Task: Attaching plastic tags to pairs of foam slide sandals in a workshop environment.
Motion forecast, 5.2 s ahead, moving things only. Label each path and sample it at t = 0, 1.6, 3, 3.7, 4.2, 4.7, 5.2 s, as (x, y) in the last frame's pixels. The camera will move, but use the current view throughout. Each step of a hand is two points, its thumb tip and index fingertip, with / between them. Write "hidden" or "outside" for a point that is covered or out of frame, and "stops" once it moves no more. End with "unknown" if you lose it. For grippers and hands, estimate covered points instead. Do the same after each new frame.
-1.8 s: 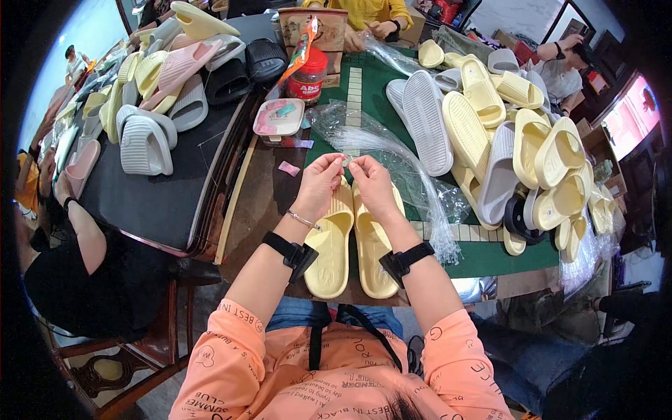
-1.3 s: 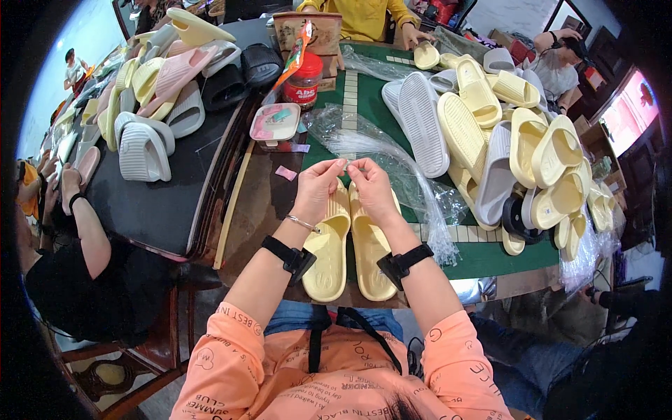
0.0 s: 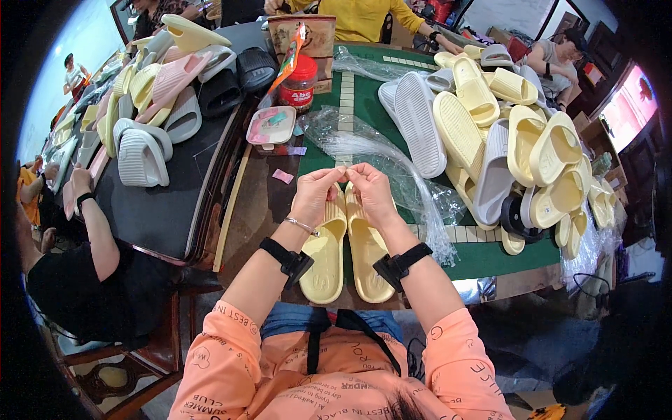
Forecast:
yellow foam slide sandal: (324, 249) (588, 224) (546, 253) stops
yellow foam slide sandal: (369, 250) (605, 212) (569, 248) stops
light grey foam slide sandal: (141, 159) (141, 159) (230, 228) (262, 253) (303, 247) stops
light grey foam slide sandal: (150, 133) (150, 133) (236, 160) (406, 217) (370, 234) (361, 230) (361, 230)
left hand: (341, 169)/(344, 174) (213, 186)/(243, 184) (233, 283)/(241, 259) (218, 194)/(220, 183) (310, 154)/(306, 141) (397, 282)/(396, 275) (435, 306)/(433, 302)
right hand: (350, 172)/(346, 174) (590, 231)/(603, 219) (359, 254)/(362, 206) (426, 233)/(426, 211) (380, 233)/(380, 216) (417, 267)/(419, 260) (446, 232)/(439, 232)

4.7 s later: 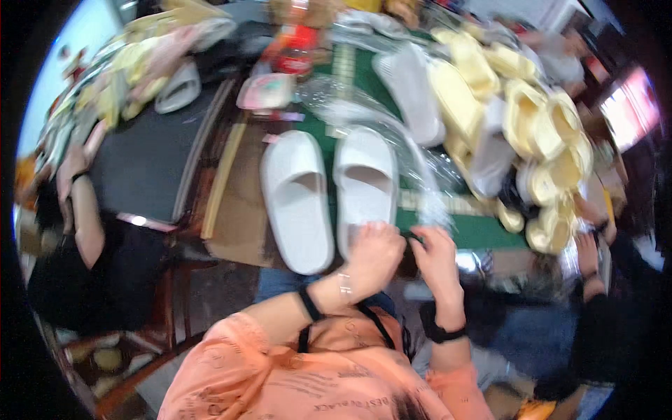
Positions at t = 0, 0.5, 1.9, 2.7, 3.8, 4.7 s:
thin clear plastic tag loop: (407, 233) hidden (308, 222) hidden (366, 158) (350, 131)
left hand: (398, 256)/(397, 249) (436, 281)/(434, 277) (280, 141)/(281, 143) (342, 148)/(337, 150) (361, 135)/(362, 141) (344, 128)/(355, 131)
right hand: (419, 242)/(421, 234) (450, 209)/(442, 210) (328, 223)/(318, 237) (348, 198)/(344, 203) (372, 196)/(373, 192) (357, 137)/(356, 134)

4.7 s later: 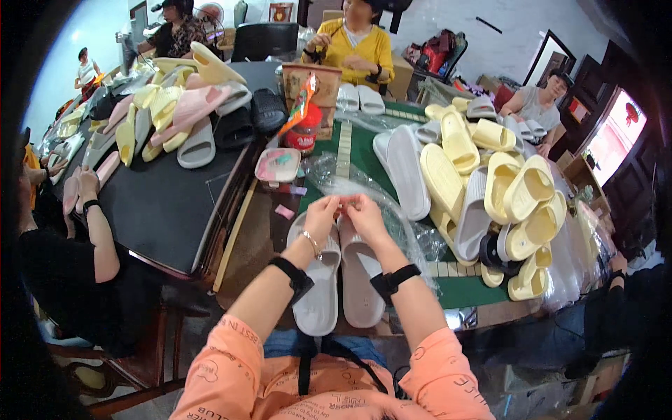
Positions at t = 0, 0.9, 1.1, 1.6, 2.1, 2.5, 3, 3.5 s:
thin clear plastic tag loop: (342, 201) (345, 201) (344, 201) (346, 203) (363, 201) stops
left hand: (337, 198)/(347, 201) (340, 201)/(346, 199) (341, 202)/(347, 200) (342, 205)/(348, 204) (356, 204)/(361, 206) stops
right hand: (348, 206)/(347, 203) (351, 204)/(351, 207) (351, 203)/(349, 207) (351, 204)/(350, 207) (366, 204)/(363, 203) stops

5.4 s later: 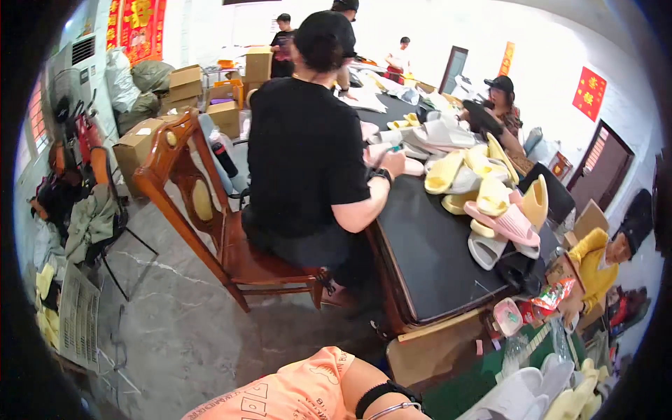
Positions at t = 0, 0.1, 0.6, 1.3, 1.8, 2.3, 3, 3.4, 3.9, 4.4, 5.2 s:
light grey foam slide sandal: (504, 399) outside outside hidden hidden hidden hidden hidden hidden hidden hidden
light grey foam slide sandal: (533, 407) outside hidden hidden hidden hidden hidden hidden hidden hidden hidden

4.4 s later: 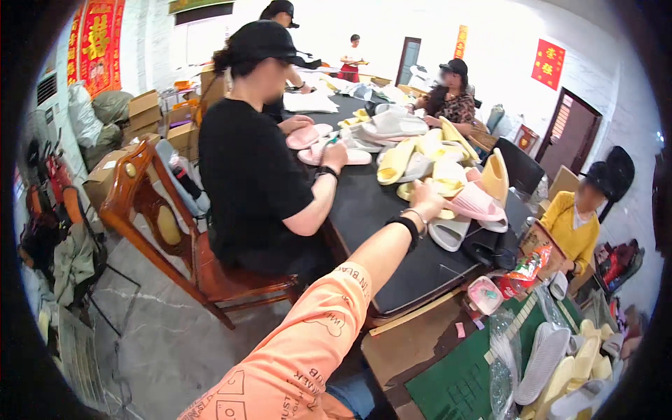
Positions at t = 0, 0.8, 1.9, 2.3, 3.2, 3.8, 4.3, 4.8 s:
pink foam slide sandal: (472, 202) (468, 203) (492, 152) (500, 185) (475, 301) (488, 350) (526, 407) outside
pink foam slide sandal: hidden (473, 179) (491, 188) (500, 215) (475, 250) (463, 299) (469, 378) (500, 417)
yellow foam slide sandal: (448, 176) (442, 178) (457, 198) (460, 201) (446, 265) (420, 308) (435, 408) (466, 407)
yellow foam slide sandal: (495, 176) (495, 176) (514, 181) (518, 207) (499, 301) (507, 344) (511, 383) (528, 395)
left hand: (443, 201)/(433, 185) (449, 211)/(438, 193) (476, 164)/(468, 153) (482, 192)/(479, 185) (428, 307)/(446, 294) (445, 310)/(454, 298) (465, 393)/(480, 372) (465, 410)/(479, 407)
right hand: outside outside outside outside/(464, 417) (454, 325)/(477, 308) (461, 370)/(475, 360) outside/(527, 419) outside

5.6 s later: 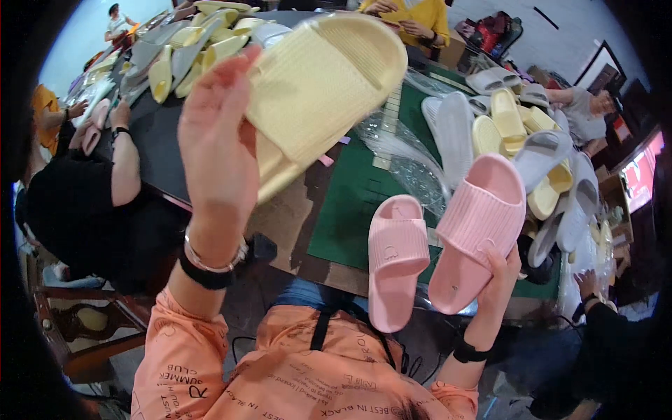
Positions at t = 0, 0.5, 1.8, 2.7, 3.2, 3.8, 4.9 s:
pink foam slide sandal: (478, 231) (459, 235) (418, 256) (402, 236) stops
pink foam slide sandal: (397, 260) (397, 260) (360, 247) (347, 236) stops
yellow foam slide sandal: (310, 94) (202, 90) (209, 117) stops
yellow foam slide sandal: (289, 168) (208, 121) (210, 137) stops
thin clear plastic tag loop: hidden hidden hidden (459, 275) (457, 281) hidden (352, 231)
left hand: (240, 77)/(245, 57) (185, 64)/(187, 55) (350, 230)/(367, 204) (421, 299)/(428, 291) (456, 275)/(456, 286) (383, 377)/(383, 376) (361, 180)/(350, 184)
right hand: (492, 250)/(497, 226) (466, 250)/(474, 225) (425, 255)/(450, 234) (468, 272)/(469, 274) (450, 287)/(452, 288) (463, 236)/(460, 234) (351, 234)/(345, 234)

